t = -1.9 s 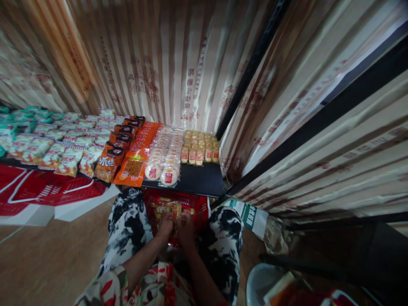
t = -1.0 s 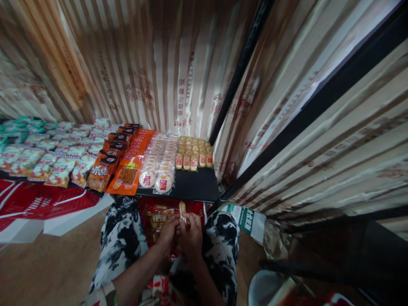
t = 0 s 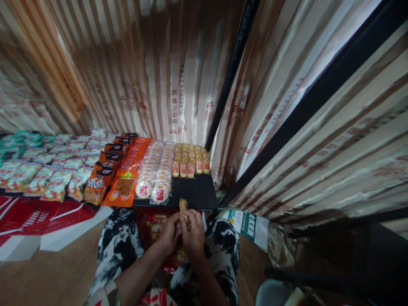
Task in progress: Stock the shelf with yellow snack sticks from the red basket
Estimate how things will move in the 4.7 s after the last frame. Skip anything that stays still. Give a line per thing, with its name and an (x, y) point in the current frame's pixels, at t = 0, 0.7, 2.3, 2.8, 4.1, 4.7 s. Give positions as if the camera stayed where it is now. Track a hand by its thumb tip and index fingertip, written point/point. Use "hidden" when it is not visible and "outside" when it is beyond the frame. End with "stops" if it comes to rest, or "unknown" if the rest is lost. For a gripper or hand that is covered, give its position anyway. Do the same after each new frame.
yellow snack packet with red label: (184, 211) (188, 200) (202, 178) (201, 173) (198, 168) (199, 170)
left hand: (183, 216)/(186, 214) (186, 206)/(187, 203) (198, 185)/(199, 180) (190, 189)/(195, 179) (191, 188)/(195, 176) (192, 193)/(197, 184)
right hand: (184, 218)/(182, 214) (191, 205)/(191, 202) (201, 183)/(203, 180) (200, 177)/(203, 175) (198, 176)/(198, 174) (200, 181)/(199, 177)

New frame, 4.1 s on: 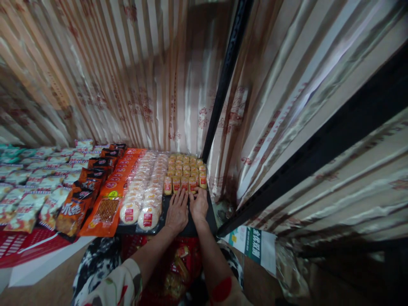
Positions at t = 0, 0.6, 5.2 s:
left hand: (185, 208)/(189, 193) (185, 215)/(192, 204) (151, 257)/(150, 263)
right hand: (192, 193)/(193, 191) (194, 199)/(193, 195) (165, 261)/(162, 246)

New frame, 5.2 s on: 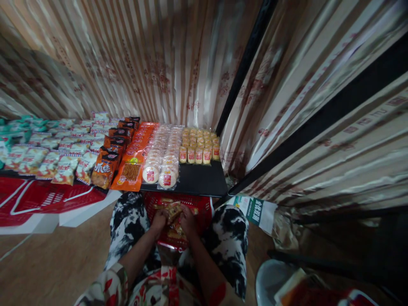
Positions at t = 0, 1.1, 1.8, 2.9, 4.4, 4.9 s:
yellow snack packet with red label: hidden (177, 215) (179, 216) (188, 213) (199, 193) (204, 182)
right hand: (182, 214)/(178, 204) (186, 222)/(180, 210) (185, 219)/(182, 212) (195, 215)/(195, 216) (201, 200)/(201, 192) (207, 189)/(207, 181)

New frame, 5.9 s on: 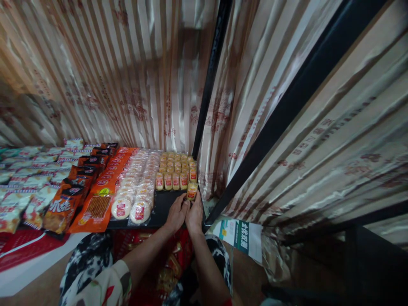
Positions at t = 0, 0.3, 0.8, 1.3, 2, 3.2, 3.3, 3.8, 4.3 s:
yellow snack packet with red label: (192, 192) (193, 187) (192, 183) (192, 181) stops
left hand: (186, 202)/(188, 194) (187, 196)/(190, 191) (188, 194)/(192, 191) (187, 195)/(192, 192) (187, 195)/(192, 191) (187, 195)/(192, 192) (187, 195)/(193, 193) (183, 210)/(188, 205) (175, 228)/(181, 220)
right hand: (190, 201)/(197, 190) (191, 198)/(198, 186) (192, 196)/(194, 184) (191, 195)/(192, 184) (190, 193)/(190, 183) (191, 195)/(189, 185) (191, 194)/(189, 185) (191, 201)/(187, 190) (182, 218)/(176, 206)

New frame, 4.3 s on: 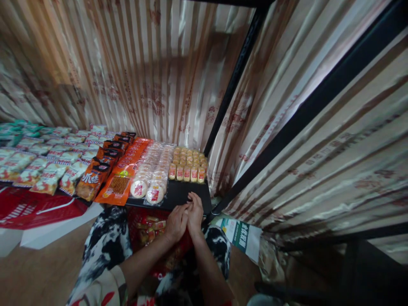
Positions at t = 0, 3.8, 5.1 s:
left hand: (186, 211)/(191, 206) (162, 234)/(159, 233) (161, 228)/(159, 224)

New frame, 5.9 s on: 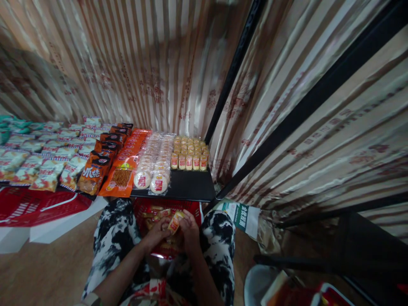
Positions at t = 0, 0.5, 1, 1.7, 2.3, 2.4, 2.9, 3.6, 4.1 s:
yellow snack packet with red label: (175, 223) (182, 211) (189, 195) (199, 180) (205, 175) (208, 175) (210, 175) (209, 173) (210, 166)
left hand: (175, 232)/(173, 223) (183, 221)/(180, 215) (187, 205)/(187, 199) (193, 184)/(197, 181) (198, 178)/(202, 176) (197, 178)/(203, 175) (205, 168)/(211, 161) (204, 171)/(210, 163) (206, 170)/(207, 162)
right hand: (180, 218)/(183, 210) (183, 212)/(185, 204) (192, 202)/(194, 191) (202, 184)/(203, 178) (203, 178)/(208, 173) (205, 177)/(209, 173) (208, 177)/(213, 173) (207, 176)/(214, 171) (208, 170)/(214, 163)

